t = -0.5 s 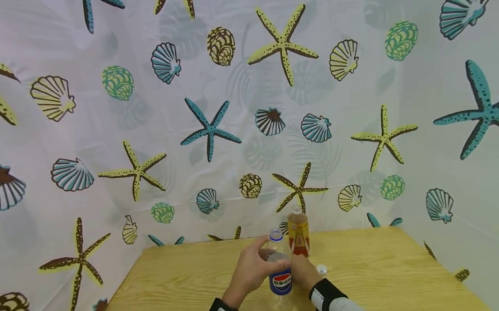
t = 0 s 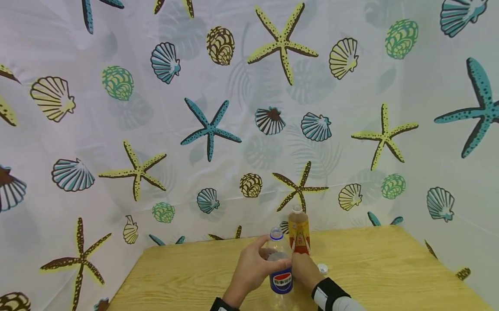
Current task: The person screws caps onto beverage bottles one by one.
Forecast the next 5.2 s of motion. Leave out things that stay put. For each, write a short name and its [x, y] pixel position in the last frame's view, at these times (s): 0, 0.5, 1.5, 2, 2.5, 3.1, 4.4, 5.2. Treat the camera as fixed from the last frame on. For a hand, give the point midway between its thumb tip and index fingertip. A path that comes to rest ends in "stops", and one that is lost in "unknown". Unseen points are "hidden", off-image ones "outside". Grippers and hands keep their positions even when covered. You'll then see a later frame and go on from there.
blue bottle cap: hidden hidden [288, 211] [282, 218] [278, 223] [275, 231] stops
left hand: [284, 242] [283, 243] [283, 244] [280, 250] stops
right hand: [288, 261] [287, 258] [288, 208] [281, 215] [275, 220] [273, 227] stops

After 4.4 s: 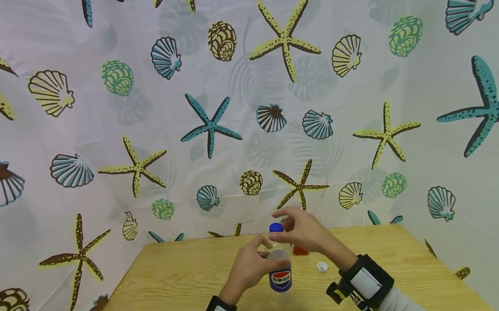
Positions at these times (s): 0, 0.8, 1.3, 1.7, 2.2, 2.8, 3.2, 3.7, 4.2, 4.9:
clear Pepsi bottle with blue label: [279, 269] [279, 269] [279, 270] [280, 268] [280, 270] [280, 270] [279, 270] [250, 240] [184, 228] [178, 236]
blue bottle cap: [276, 229] [276, 230] [276, 229] [276, 229] [276, 230] [276, 230] [276, 230] [245, 205] [177, 196] [171, 206]
left hand: [280, 249] [279, 251] [281, 247] [279, 251] [279, 251] [279, 251] [280, 252] [250, 223] [188, 212] [180, 222]
right hand: [272, 223] [273, 223] [273, 226] [276, 225] [274, 224] [276, 227] [275, 228] [283, 225] [288, 233] [291, 242]

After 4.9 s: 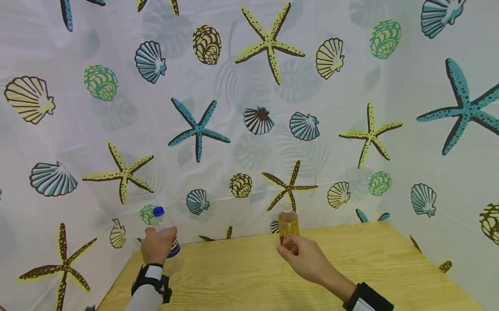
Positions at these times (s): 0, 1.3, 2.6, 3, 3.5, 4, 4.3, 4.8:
yellow and red iced tea bottle: [289, 231] [289, 231] [288, 231] [284, 235] [276, 262] [274, 279] stops
left hand: [169, 227] [226, 260] [276, 265] [271, 257] [263, 240] [270, 246] [273, 249] [278, 251]
right hand: [279, 243] [284, 244] [289, 219] [284, 222] [273, 246] [273, 263] [273, 263] [298, 269]

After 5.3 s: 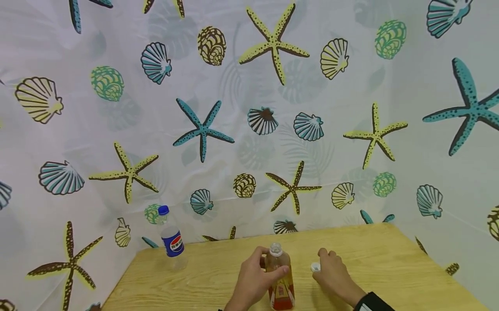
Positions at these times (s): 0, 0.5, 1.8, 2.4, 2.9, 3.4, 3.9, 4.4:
white bottle cap: [316, 267] [314, 266] [278, 237] [275, 243] stops
right hand: [314, 259] [311, 260] [276, 233] [273, 240] [273, 244] [271, 245] [274, 242] [273, 247]

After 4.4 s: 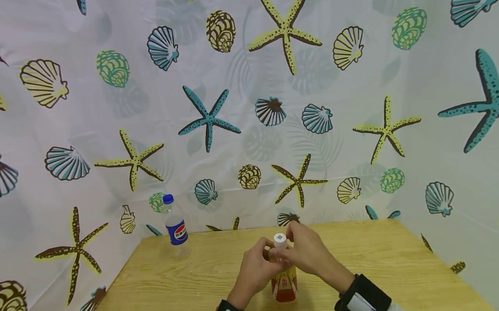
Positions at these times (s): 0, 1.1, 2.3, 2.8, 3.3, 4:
yellow and red iced tea bottle: [283, 270] [283, 270] [283, 271] [283, 270] [243, 236] [205, 234]
white bottle cap: [280, 238] [279, 239] [280, 239] [280, 238] [237, 210] [199, 211]
left hand: [284, 250] [284, 250] [284, 250] [284, 249] [245, 220] [208, 217]
right hand: [279, 240] [276, 234] [279, 240] [276, 236] [289, 243] [289, 255]

